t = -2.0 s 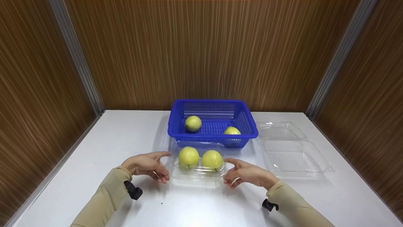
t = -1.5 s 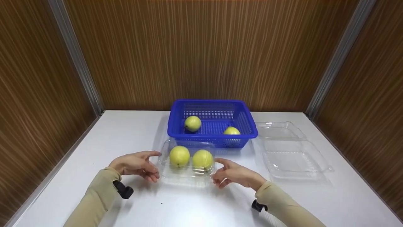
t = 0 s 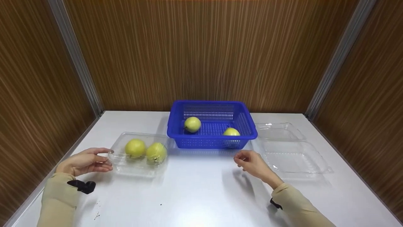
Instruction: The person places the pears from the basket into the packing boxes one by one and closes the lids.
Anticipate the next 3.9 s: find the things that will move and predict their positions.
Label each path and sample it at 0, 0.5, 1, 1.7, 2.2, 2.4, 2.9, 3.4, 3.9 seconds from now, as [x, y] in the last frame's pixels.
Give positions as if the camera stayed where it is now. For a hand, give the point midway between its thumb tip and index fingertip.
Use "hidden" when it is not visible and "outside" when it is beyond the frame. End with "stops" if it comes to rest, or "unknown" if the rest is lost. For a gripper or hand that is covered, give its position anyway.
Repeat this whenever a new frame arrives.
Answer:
clear plastic box packed with two pears: [139, 153] [136, 143] stops
clear plastic clamshell box: [289, 149] [289, 149] [289, 149] [289, 149] [289, 149] [289, 149] [287, 151] [283, 153] [278, 156]
left hand: [114, 154] [113, 149] [109, 140] [139, 131] [162, 139] [169, 141] [189, 150] [205, 157] [219, 163]
right hand: [238, 158] [239, 159] [254, 156] [279, 168] [283, 172] [278, 171] [280, 174] [268, 170] [259, 170]

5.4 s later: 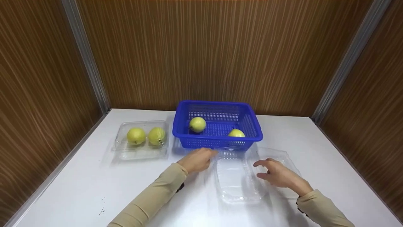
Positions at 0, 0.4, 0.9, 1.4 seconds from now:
left hand: [218, 154] [215, 151] [214, 148] [229, 137]
right hand: [259, 169] [253, 169] [250, 169] [248, 171]

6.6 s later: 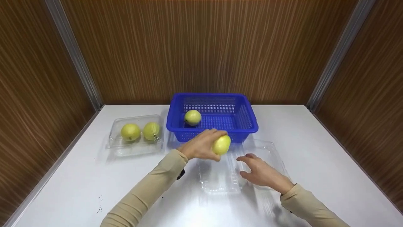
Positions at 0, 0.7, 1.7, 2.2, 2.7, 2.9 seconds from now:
yellow pear: [221, 144] [219, 174] [214, 177] [213, 174] stops
left hand: [227, 146] [226, 175] [229, 172] [229, 166] [227, 149] [221, 134]

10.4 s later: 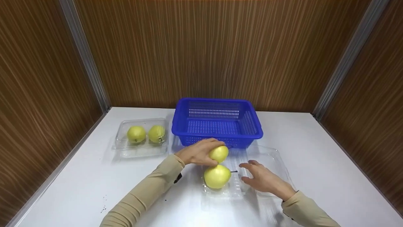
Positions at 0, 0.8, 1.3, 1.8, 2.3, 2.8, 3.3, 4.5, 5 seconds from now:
clear plastic clamshell box: [244, 172] [244, 172] [244, 172] [244, 172] [244, 172] [245, 172] [246, 172] [237, 170] [231, 172]
yellow pear: [218, 154] [216, 161] [214, 161] [214, 165] stops
left hand: [225, 153] [227, 157] [223, 153] [217, 151] [209, 150] [209, 148] [209, 151] stops
right hand: [245, 171] [245, 166] [259, 162] [278, 158] [283, 161] [287, 159] [291, 151] [257, 130] [232, 141]

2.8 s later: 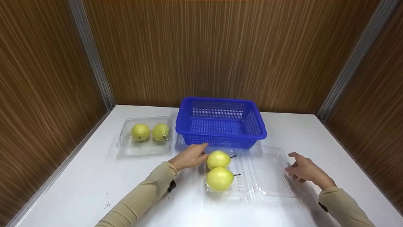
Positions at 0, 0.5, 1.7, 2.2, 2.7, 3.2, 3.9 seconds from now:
clear plastic clamshell box: [249, 172] [250, 172] [241, 170] [235, 172] [232, 172] stops
right hand: [291, 160] [295, 152] [262, 130] [236, 140] [218, 159] [213, 174] [220, 190]

